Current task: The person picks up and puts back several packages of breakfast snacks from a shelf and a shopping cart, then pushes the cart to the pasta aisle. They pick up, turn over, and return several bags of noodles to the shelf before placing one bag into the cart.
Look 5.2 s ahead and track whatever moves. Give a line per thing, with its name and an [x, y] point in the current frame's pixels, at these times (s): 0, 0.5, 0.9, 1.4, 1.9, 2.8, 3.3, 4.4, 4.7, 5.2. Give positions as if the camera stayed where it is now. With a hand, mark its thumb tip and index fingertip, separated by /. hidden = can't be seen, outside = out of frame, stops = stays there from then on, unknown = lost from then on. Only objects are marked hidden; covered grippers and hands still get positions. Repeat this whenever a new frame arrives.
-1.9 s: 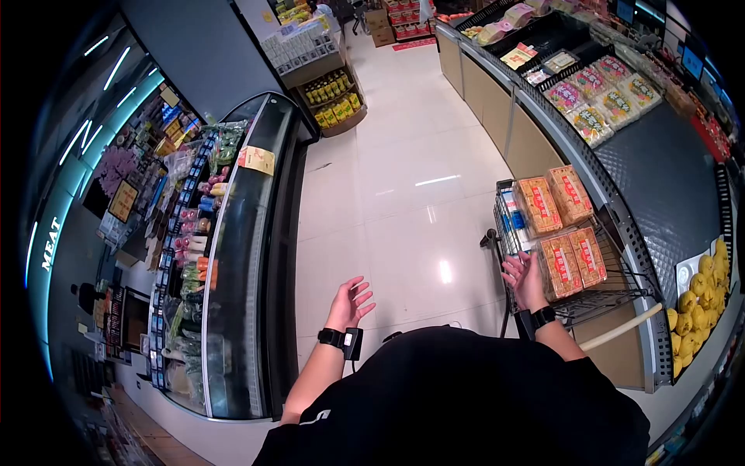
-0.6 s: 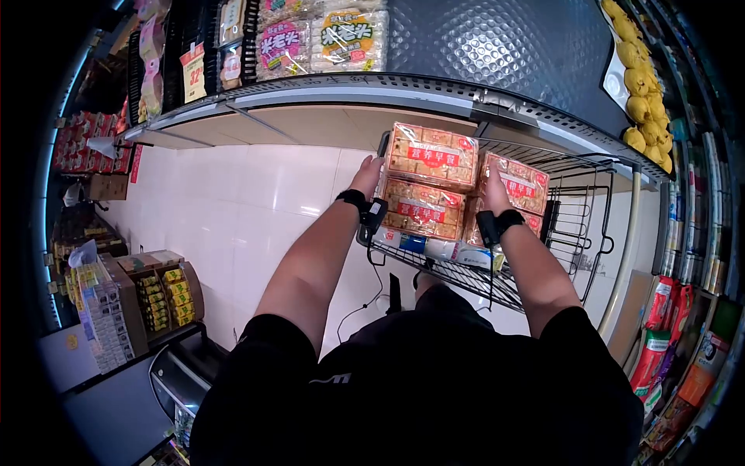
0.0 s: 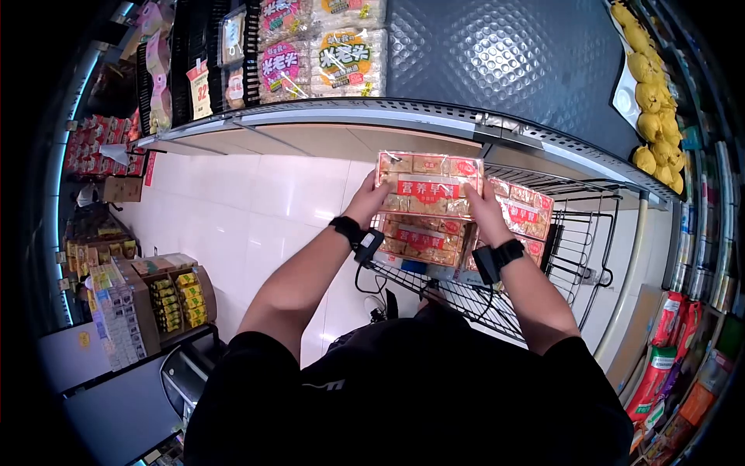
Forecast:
red-labeled breakfast snack pack: [430, 186] [300, 257] [192, 269] [162, 267] [167, 246] [403, 61] [421, 69] [431, 81] stops
red-labeled breakfast snack pack: [424, 240] [424, 240] [424, 240] [424, 240] [424, 240] [424, 240] [424, 240] [424, 240] [449, 251] [439, 254]
left hand: [393, 180]/[388, 167] [285, 236]/[260, 199] [199, 246]/[184, 214] [168, 249]/[156, 220] [167, 239]/[161, 208] [365, 57]/[372, 41] [387, 66]/[387, 64] [416, 174]/[416, 178] [428, 191]/[421, 197] [425, 221]/[418, 231]
right hand: [468, 183]/[472, 176] [386, 220]/[415, 175] [245, 249]/[262, 212] [195, 256]/[202, 225] [202, 231]/[213, 199] [450, 68]/[470, 55] [463, 70]/[479, 63] [462, 263]/[460, 262] [488, 258]/[488, 261] [484, 248]/[487, 261]

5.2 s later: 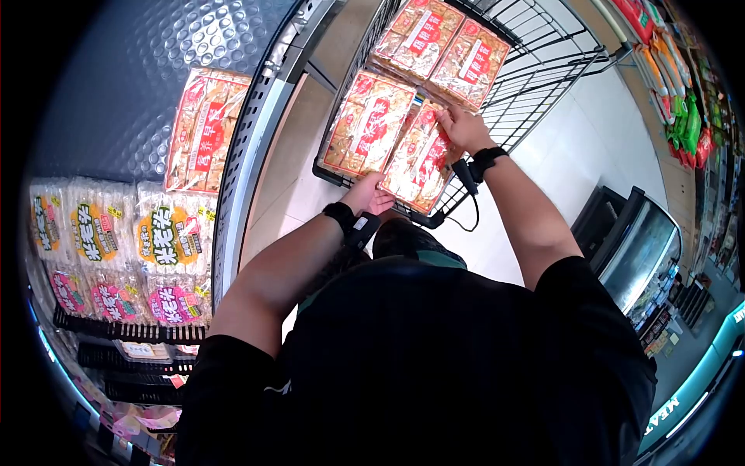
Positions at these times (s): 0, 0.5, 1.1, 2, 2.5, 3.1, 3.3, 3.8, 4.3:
red-labeled breakfast snack pack: [421, 157] [415, 203] [233, 306] [112, 144] [148, 128] stops
red-labeled breakfast snack pack: [369, 125] [369, 125] [369, 125] [369, 125] [369, 125] [369, 125] [369, 125] [369, 130] [335, 161]
left hand: [383, 170]/[391, 179] [367, 205]/[372, 197] [193, 368]/[136, 328] [94, 201]/[85, 192] [133, 178]/[124, 179] [166, 134]/[212, 141] [285, 124]/[310, 161] [328, 136]/[345, 156] [268, 171]/[267, 149]
right hand: [439, 108]/[452, 108] [455, 187]/[477, 188] [272, 323]/[307, 267] [96, 89]/[116, 51] [146, 82]/[147, 60] [252, 9]/[253, 7] [367, 35]/[373, 42] [375, 84]/[390, 75] [381, 165]/[406, 138]

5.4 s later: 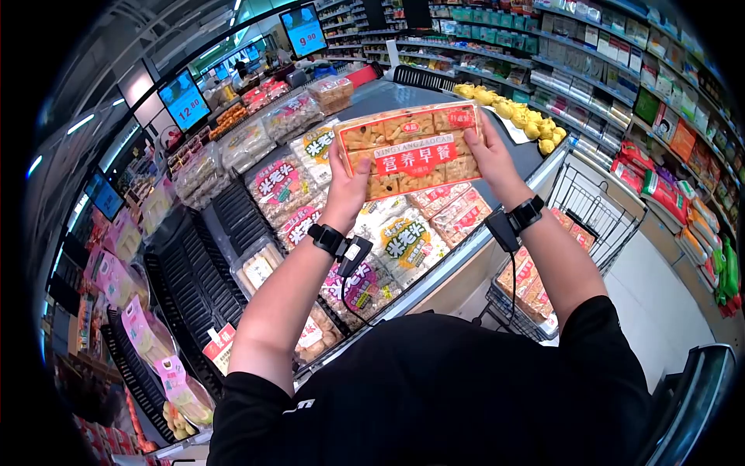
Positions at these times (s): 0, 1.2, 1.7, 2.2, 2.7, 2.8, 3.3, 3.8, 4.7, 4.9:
red-labeled breakfast snack pack: [412, 151] [413, 173] [414, 161] stops
red-labeled breakfast snack pack: [544, 287] [544, 287] [544, 287] [544, 287] [544, 287] [547, 283] [543, 293] [525, 231] [413, 166] [415, 156]
left hand: [366, 152]/[340, 136] [404, 167]/[388, 167] [420, 165]/[399, 159] [504, 247]/[489, 235] [523, 273]/[518, 300] [526, 282]/[521, 308] [531, 288]/[531, 310] [503, 226]/[495, 224] [382, 171]/[362, 160] [390, 162]/[370, 151]
right hand: [469, 126]/[470, 107] [432, 144]/[430, 142] [462, 140]/[463, 139] [561, 224]/[559, 228] [568, 259]/[566, 265] [562, 258]/[560, 263] [552, 265]/[559, 273] [549, 220]/[557, 224] [450, 140]/[456, 131] [448, 133]/[454, 125]

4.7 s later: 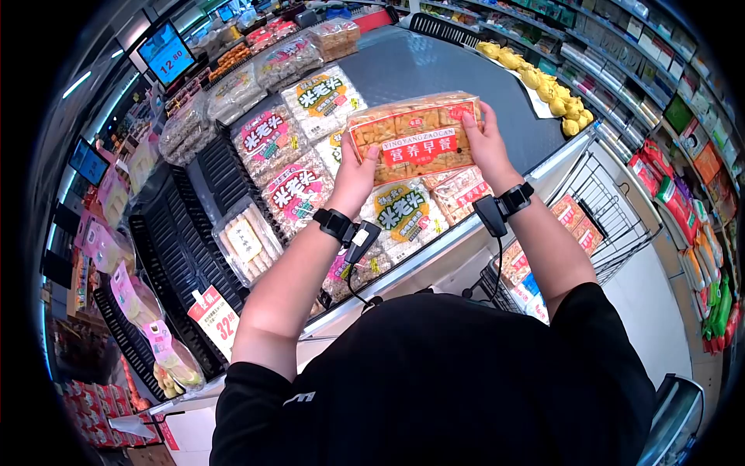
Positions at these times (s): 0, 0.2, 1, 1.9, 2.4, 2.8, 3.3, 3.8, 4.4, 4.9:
red-labeled breakfast snack pack: [416, 139] [421, 125] [400, 87] stops
red-labeled breakfast snack pack: [520, 257] [520, 257] [520, 257] [520, 257] [520, 257] [520, 257] [517, 257] [533, 258] [521, 214] [408, 184]
left hand: [376, 143]/[354, 126] [389, 130]/[366, 113] [384, 97]/[369, 92] [423, 135]/[426, 141] [498, 216]/[499, 228] [504, 238]/[500, 248] [508, 258]/[509, 266] [521, 251]/[512, 257] [488, 183]/[486, 178] [339, 177]/[337, 158]
right hand: [466, 113]/[475, 101] [465, 102]/[474, 92] [423, 71]/[427, 68] [512, 113]/[509, 110] [589, 222]/[585, 221] [571, 211]/[566, 213] [533, 231]/[534, 235] [551, 237]/[556, 244] [569, 209]/[570, 200] [479, 154]/[483, 134]

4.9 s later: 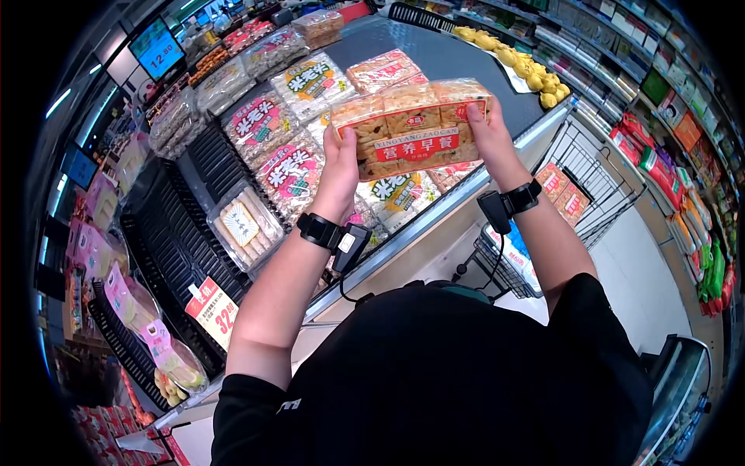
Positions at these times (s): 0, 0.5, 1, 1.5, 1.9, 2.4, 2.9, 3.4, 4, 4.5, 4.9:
red-labeled breakfast snack pack: [410, 130] [377, 101] [372, 32] [360, 48] [359, 47] [363, 49] [363, 49] [363, 49] [363, 49] [363, 49] hidden
brown multigrain breakfast snack pack: [570, 204] [570, 204] [570, 204] [570, 204] [570, 204] [570, 204] [570, 204] [570, 204] [570, 204] [571, 204] [554, 218]
left hand: [347, 124]/[341, 115] [347, 121]/[321, 105] [350, 42]/[339, 40] [344, 53]/[329, 53] [347, 59]/[340, 51] [398, 127]/[392, 123] [487, 203]/[485, 204] [570, 239]/[562, 241] [626, 210]/[605, 215] [580, 187]/[567, 199] [550, 204]/[552, 210]
right hand: [471, 100]/[471, 89] [420, 62]/[411, 63] [401, 11]/[400, 14] [380, 35]/[381, 32] [381, 39]/[386, 32] [504, 130]/[500, 127] [605, 230]/[597, 220] [655, 255]/[645, 245] [663, 204]/[651, 199] [613, 161]/[603, 169] [569, 180]/[565, 192]

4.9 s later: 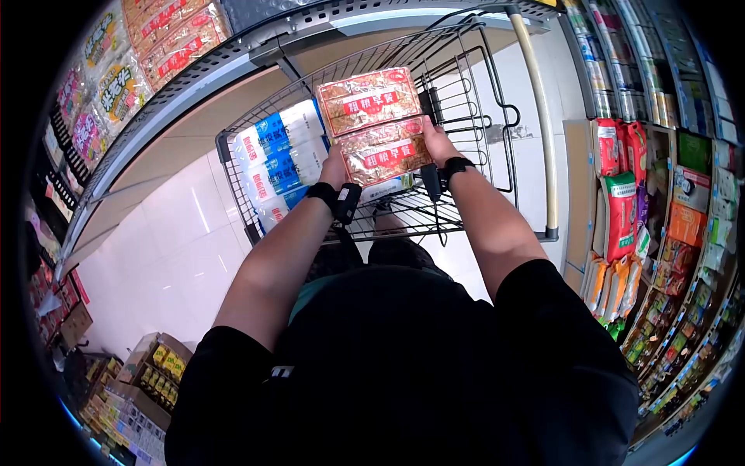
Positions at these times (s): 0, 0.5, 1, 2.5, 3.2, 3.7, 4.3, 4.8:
brown multigrain breakfast snack pack: [385, 151] [385, 156] [366, 170] outside outside stops
left hand: [337, 137]/[354, 146] [335, 133]/[340, 142] [298, 153]/[308, 153] unknown
right hand: [425, 114]/[417, 127] [415, 115]/[414, 126] [406, 137]/[412, 137] unknown

